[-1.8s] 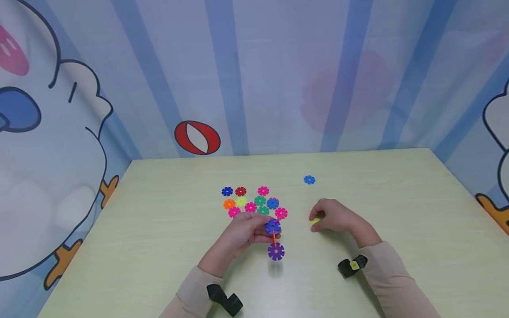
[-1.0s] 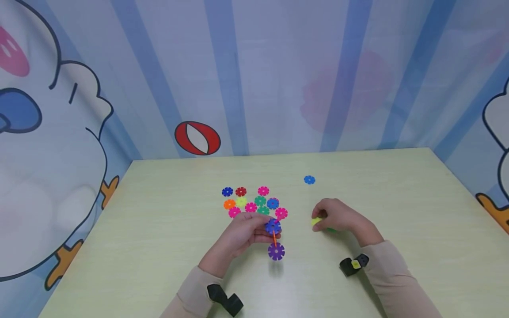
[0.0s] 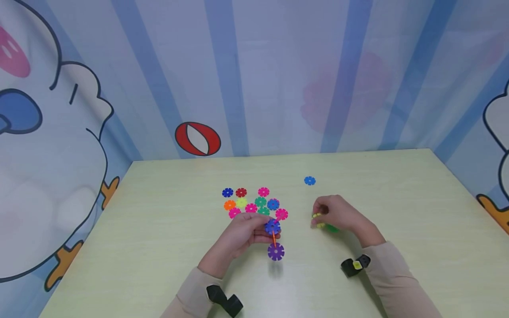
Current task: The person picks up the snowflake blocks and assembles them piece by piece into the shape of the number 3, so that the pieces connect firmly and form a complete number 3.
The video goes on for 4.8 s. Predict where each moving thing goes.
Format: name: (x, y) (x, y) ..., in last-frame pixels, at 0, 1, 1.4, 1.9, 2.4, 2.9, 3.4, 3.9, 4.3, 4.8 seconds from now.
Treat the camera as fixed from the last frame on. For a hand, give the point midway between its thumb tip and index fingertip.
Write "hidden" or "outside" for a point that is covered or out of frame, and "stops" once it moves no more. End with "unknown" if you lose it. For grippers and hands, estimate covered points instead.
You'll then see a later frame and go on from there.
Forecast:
chain of linked snowflake blocks: (274, 235) (275, 237) (275, 238) (276, 240) (273, 240) (271, 242) (270, 242) (273, 245) (273, 253) (275, 256)
yellow snowflake block: (319, 220) (297, 212) (294, 215) (292, 217) (290, 218) (289, 222) (287, 222) (287, 223) (285, 231) (284, 232)
left hand: (272, 215) (274, 217) (275, 218) (277, 220) (278, 220) (278, 223) (277, 222) (279, 223) (280, 227) (280, 229)
right hand: (308, 214) (293, 204) (290, 206) (287, 209) (285, 210) (284, 212) (282, 212) (282, 214) (278, 221) (279, 222)

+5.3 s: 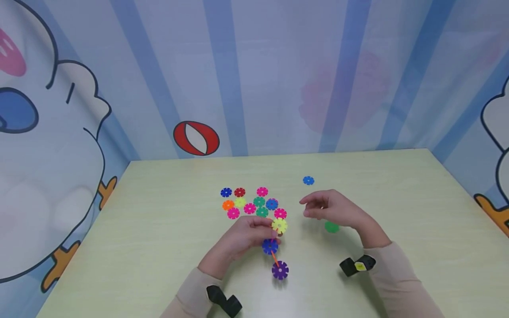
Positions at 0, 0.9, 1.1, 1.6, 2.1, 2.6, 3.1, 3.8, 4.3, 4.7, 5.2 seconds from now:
light green snowflake block: (332, 227) (329, 225) (329, 226) (331, 225) (332, 224) (334, 222) (338, 227) (335, 222) (322, 215) (303, 211) (289, 214)
left hand: (276, 223) (270, 217) stops
right hand: (298, 205) (319, 223) (319, 224) (322, 224) (324, 222) (323, 220) (322, 219) (327, 220) (317, 209) (299, 207) (288, 212)

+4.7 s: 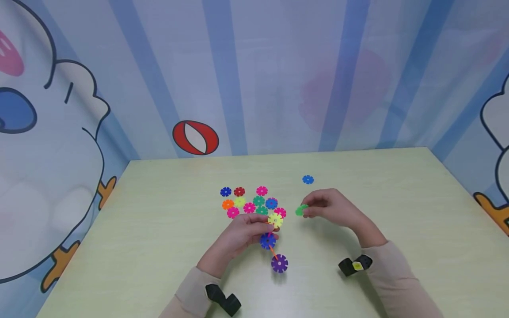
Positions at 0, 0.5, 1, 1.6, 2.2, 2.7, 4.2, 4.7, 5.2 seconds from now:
chain of linked snowflake blocks: (270, 245) (269, 244) (268, 243) (269, 244) (267, 246) (267, 247) (265, 262) stops
yellow snowflake block: (275, 220) (276, 220) (276, 220) (275, 221) (274, 223) (275, 224) (264, 239) stops
light green snowflake block: (302, 210) (289, 213) (288, 214) (285, 216) (284, 219) (284, 220) (273, 227) stops
right hand: (299, 206) (288, 211) (286, 212) (284, 213) (283, 216) (282, 218) (273, 218) (278, 206) (277, 211)

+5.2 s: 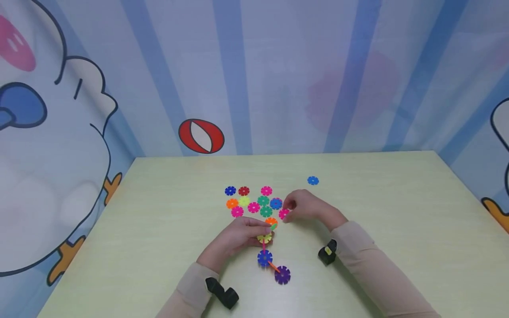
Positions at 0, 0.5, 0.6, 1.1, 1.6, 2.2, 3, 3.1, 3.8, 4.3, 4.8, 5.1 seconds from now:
chain of linked snowflake blocks: (266, 260) (265, 259) (265, 260) (265, 259) (266, 261) (266, 264) (263, 261) (263, 262) (262, 262) (259, 262) (259, 270) (253, 273)
yellow snowflake block: (265, 237) (264, 237) (265, 237) (264, 237) (265, 239) (265, 242) (264, 240) (264, 241) (264, 241) (263, 241) (259, 247) (252, 249)
light green snowflake block: (274, 227) (273, 228) (273, 228) (272, 227) (273, 229) (273, 233) (273, 233) (273, 233) (273, 233) (272, 235) (265, 239) (260, 241)
pink snowflake block: (284, 214) (288, 219) (288, 220) (285, 221) (283, 225) (283, 228) (282, 228) (282, 229) (282, 229) (281, 231) (277, 236) (269, 236)
right hand: (281, 211) (286, 212) (286, 212) (283, 213) (280, 215) (278, 217) (278, 217) (278, 217) (278, 218) (276, 220) (270, 224) (265, 222)

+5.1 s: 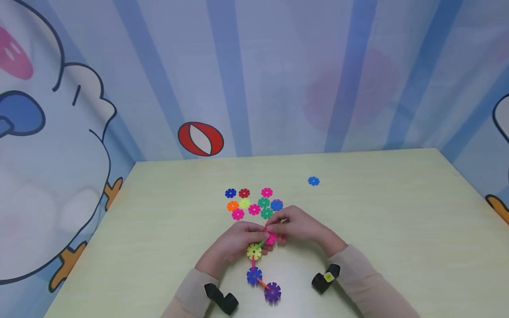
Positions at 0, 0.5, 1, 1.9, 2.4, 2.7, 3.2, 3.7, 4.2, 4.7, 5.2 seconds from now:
pink snowflake block: (270, 238) (264, 234) (262, 232) (262, 232) (262, 231) (263, 231) (263, 232) (264, 232) (264, 232) (264, 235) (260, 241)
left hand: (269, 228) (262, 224) (260, 223) (259, 224) (259, 223) (259, 224) (260, 224) (260, 225) (260, 225) (263, 225) (265, 227)
right hand: (266, 224) (269, 218) (270, 222) (275, 219) (273, 221) (271, 223) (270, 225) (270, 226) (269, 228) stops

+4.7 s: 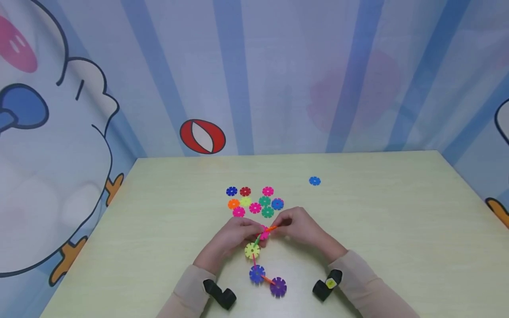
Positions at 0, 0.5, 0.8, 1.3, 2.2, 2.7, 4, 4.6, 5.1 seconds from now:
chain of linked snowflake blocks: (257, 274) (259, 279) (259, 279) (253, 285) stops
yellow snowflake block: (252, 251) (251, 258) (250, 258) (243, 265) stops
light green snowflake block: (258, 240) (254, 247) (254, 247) (246, 254) stops
pink snowflake block: (264, 234) (261, 240) (260, 241) (252, 246) stops
orange snowflake block: (271, 229) (269, 231) (269, 233) (261, 238) stops
orange snowflake block: hidden hidden hidden (251, 227) (251, 227) (252, 225) (270, 233) stops
left hand: (264, 223) (266, 225) (265, 227) (257, 232) stops
right hand: (269, 226) (266, 228) (268, 224) (259, 217) (249, 222) (251, 221) (268, 223) stops

